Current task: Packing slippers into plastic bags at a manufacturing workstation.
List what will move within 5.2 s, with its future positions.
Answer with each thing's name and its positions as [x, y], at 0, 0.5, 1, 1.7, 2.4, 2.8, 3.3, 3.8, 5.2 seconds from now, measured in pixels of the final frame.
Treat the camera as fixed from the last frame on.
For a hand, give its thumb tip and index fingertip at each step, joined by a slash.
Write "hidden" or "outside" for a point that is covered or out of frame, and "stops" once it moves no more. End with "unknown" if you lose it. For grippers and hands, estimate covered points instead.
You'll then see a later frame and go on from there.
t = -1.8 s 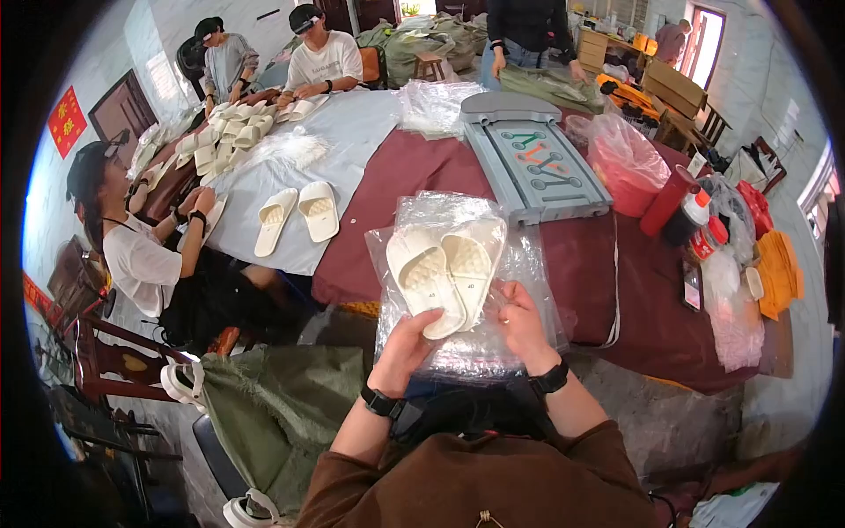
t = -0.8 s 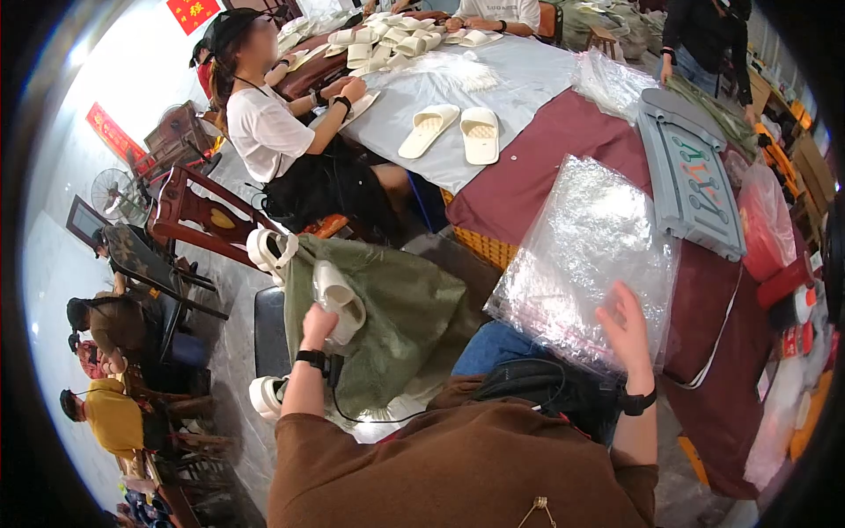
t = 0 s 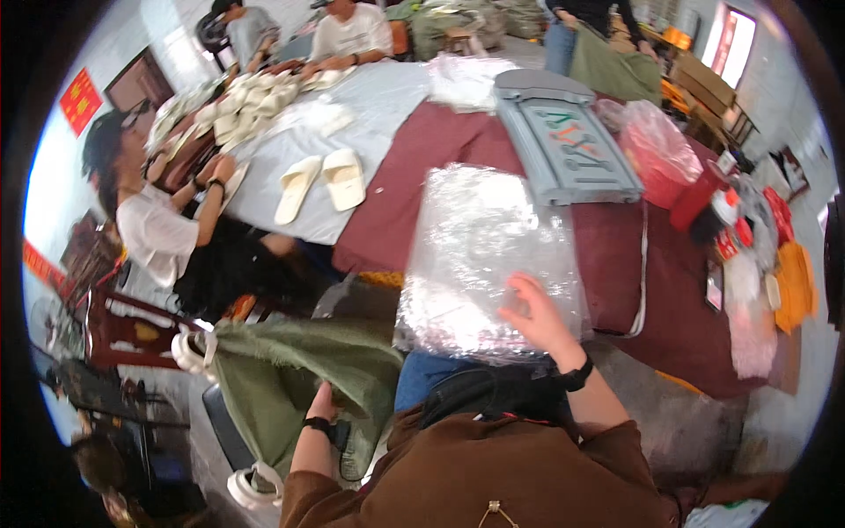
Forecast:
stack of clear plastic bags: [491, 261] [491, 261] [513, 256] [507, 257] [499, 259] [506, 256] [496, 251] [502, 248] [515, 240]
left hand: [340, 374]/[350, 372] [435, 294]/[425, 259] [502, 334]/[539, 302] [480, 332]/[485, 260] [437, 274]/[445, 271] [443, 279]/[446, 270] [442, 281]/[447, 274] [458, 283]/[461, 281] [441, 250]/[438, 245]
right hand: [507, 311]/[513, 283] [589, 251]/[588, 238] [581, 229]/[591, 227] [569, 271]/[564, 271] [551, 267]/[563, 238] [562, 251]/[579, 220] [659, 75]/[669, 56] [556, 202]/[567, 184] [681, 83]/[698, 73]

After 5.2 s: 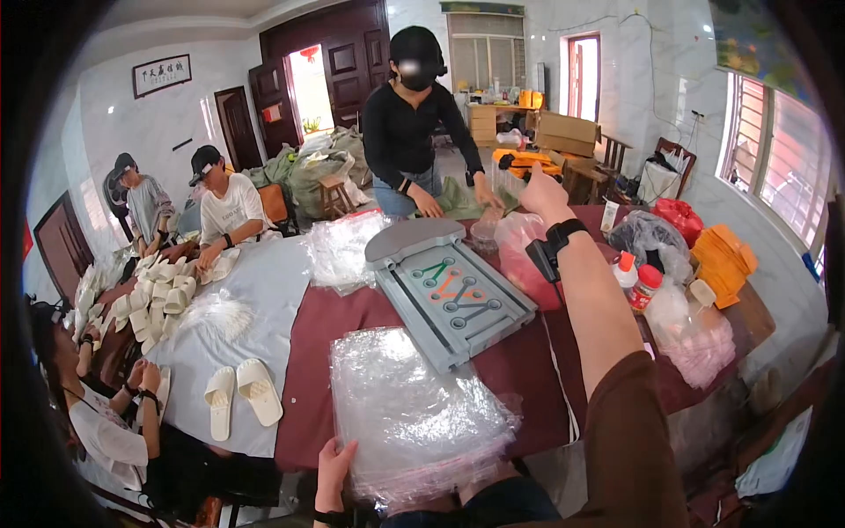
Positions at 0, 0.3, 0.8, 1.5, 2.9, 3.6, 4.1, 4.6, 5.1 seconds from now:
stack of clear plastic bags: [416, 412] [413, 415] [391, 413] stops
pair of cream slippers: [240, 396] [240, 396] [240, 396] [241, 393] [398, 413] [513, 436] [527, 456] [492, 487] [478, 466]
left hand: [354, 443]/[349, 437] [355, 444]/[350, 437] [303, 433]/[280, 425] [235, 393]/[232, 399] [410, 465]/[383, 438] [413, 460]/[407, 428] [416, 458]/[419, 446] [430, 464]/[423, 442] [456, 474]/[458, 451]
right hand: [522, 189]/[538, 164] [497, 261]/[505, 236] [469, 445]/[463, 426] [470, 452]/[468, 436] [388, 408]/[403, 396] [528, 425]/[531, 426] [545, 448]/[540, 437] [504, 483]/[512, 476] [478, 461]/[487, 457]

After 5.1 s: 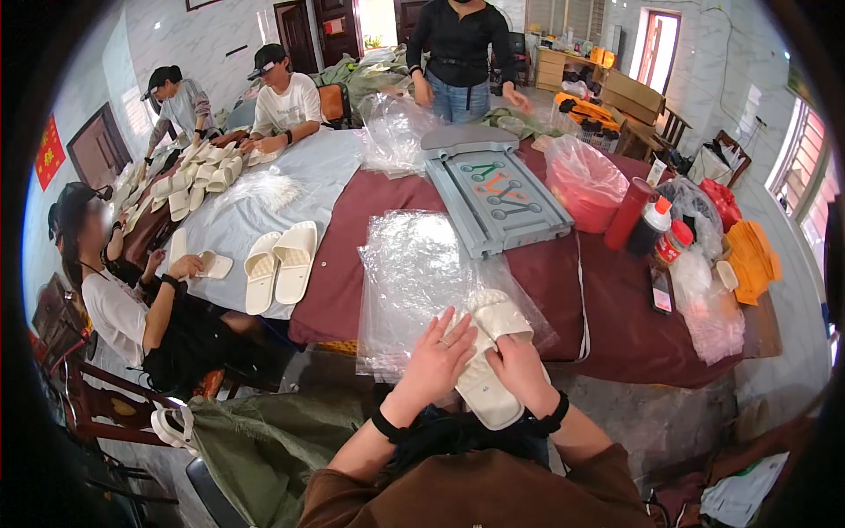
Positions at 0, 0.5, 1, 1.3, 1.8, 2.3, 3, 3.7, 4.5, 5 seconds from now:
pair of cream slippers: [491, 351] [432, 300] [412, 293] [412, 293] [412, 293] [418, 307] [416, 308] [412, 317] [416, 322] [397, 325]
clear plastic bag: [452, 310] [434, 326] [421, 318] [424, 320] [422, 320] [424, 317] [424, 316] [414, 321] [412, 323] [395, 328]
left hand: [468, 354]/[475, 330] [445, 393]/[460, 367] [383, 388]/[361, 342] [372, 393]/[357, 349] [370, 386]/[361, 356] [362, 364]/[361, 366] [364, 353]/[360, 359] [385, 347]/[385, 339] [395, 367]/[403, 347] [395, 373]/[393, 353]
right hand: [490, 351]/[499, 350] [430, 306]/[443, 309] [435, 367]/[434, 340] [513, 336]/[503, 317] [495, 343]/[488, 335] [496, 329]/[497, 328] [447, 338]/[444, 313] [440, 333]/[463, 296] [444, 347]/[453, 322] [436, 351]/[446, 328]

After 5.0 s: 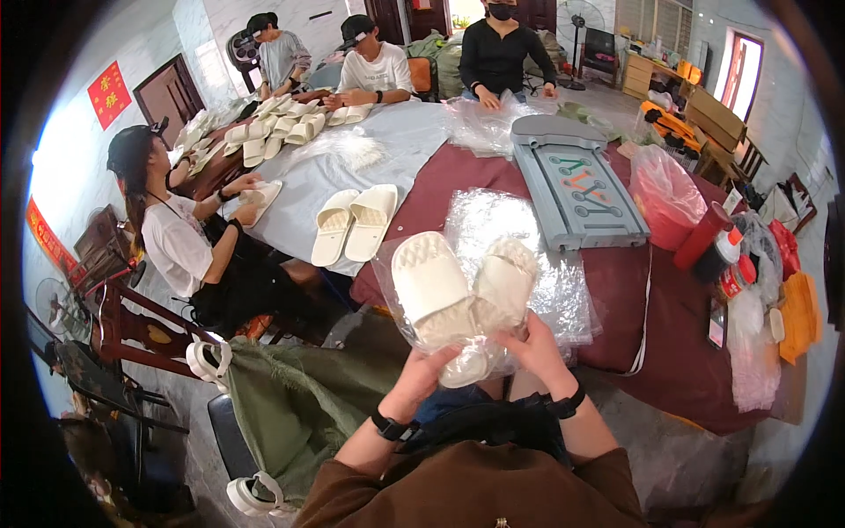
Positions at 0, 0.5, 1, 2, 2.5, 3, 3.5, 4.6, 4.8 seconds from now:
pair of cream slippers: [465, 301] [238, 330] [315, 417] hidden hidden hidden hidden hidden hidden
clear plastic bag: [462, 304] [243, 336] [319, 419] hidden hidden hidden hidden hidden hidden
pair of cream slippers: [354, 224] [354, 224] [354, 224] [354, 224] [354, 224] [351, 238] [342, 233] [499, 290] [498, 291]
left hand: [453, 348]/[455, 329] [254, 365]/[240, 356] [317, 415]/[320, 418] [376, 389]/[368, 390] [360, 281]/[347, 240] [342, 283]/[353, 264] [334, 263]/[336, 244] [477, 365]/[476, 324] [472, 362]/[479, 330]
right hand: [498, 335]/[511, 313] [552, 309]/[563, 288] [580, 291]/[583, 283] [561, 309]/[564, 304] [535, 337]/[552, 305] [525, 349]/[539, 320] [530, 350]/[540, 328] [536, 339]/[542, 326] [508, 317]/[524, 298]

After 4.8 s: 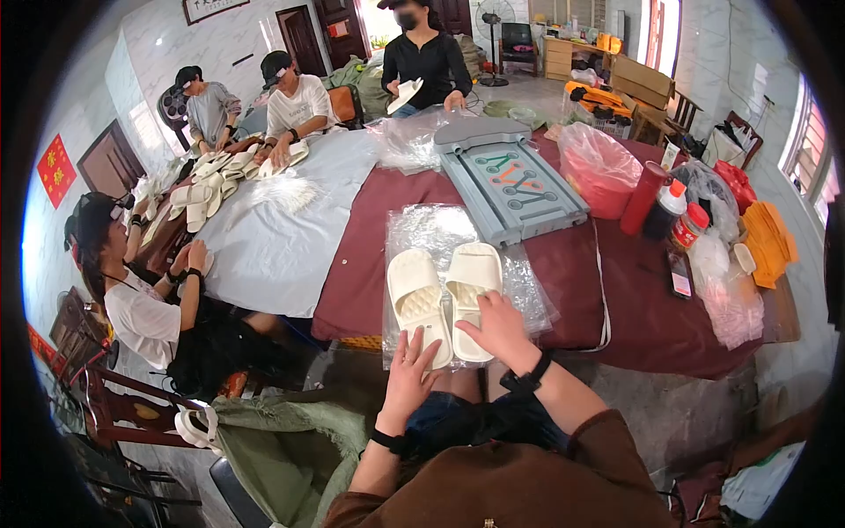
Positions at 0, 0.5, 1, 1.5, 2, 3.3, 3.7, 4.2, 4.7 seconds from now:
pair of cream slippers: [446, 301] [440, 297] [432, 300] [558, 306] [575, 324] [523, 342] [507, 363] [524, 343] [473, 315]
clear plastic bag: hidden hidden hidden hidden [460, 290] [436, 291] [448, 298] [446, 306] [438, 308]
left hand: [441, 374]/[439, 342] [436, 372]/[434, 341] [435, 371]/[427, 346] [453, 336]/[450, 312] [464, 322]/[469, 304] [469, 332]/[459, 300] [455, 333]/[458, 304] [473, 331]/[482, 312] [485, 331]/[497, 310]
right hand: [465, 323]/[476, 301] [437, 308]/[455, 284] [439, 294]/[444, 284] [557, 314]/[555, 303] [569, 328]/[584, 303] [552, 356]/[553, 335] [526, 380]/[524, 364] [528, 353]/[529, 340] [484, 323]/[484, 313]

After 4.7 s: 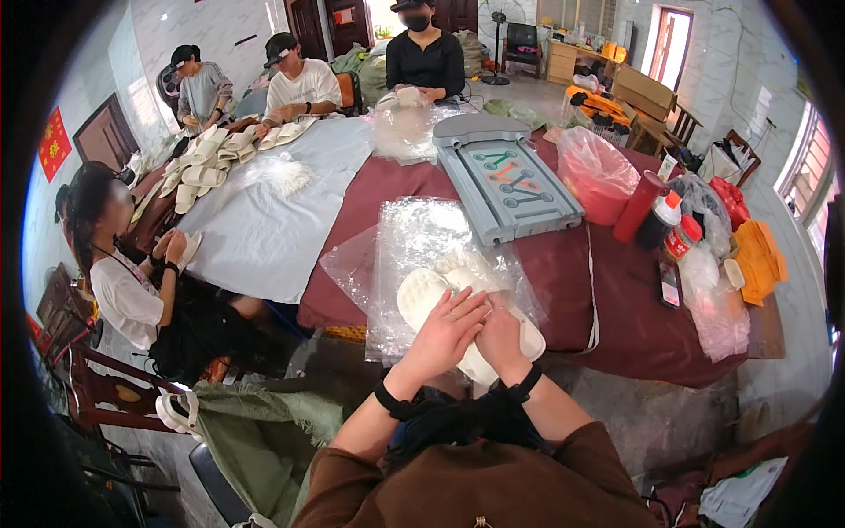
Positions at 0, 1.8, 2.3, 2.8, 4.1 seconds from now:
pair of cream slippers: [465, 310] [432, 285] stops
left hand: [476, 327]/[489, 307] [379, 360]/[359, 328] [359, 369]/[350, 335] [373, 364]/[372, 353] [407, 351]/[404, 334]
right hand: [474, 319]/[474, 309] [507, 326]/[516, 306] [526, 333]/[522, 317] [510, 336]/[509, 331] [506, 317]/[513, 318]

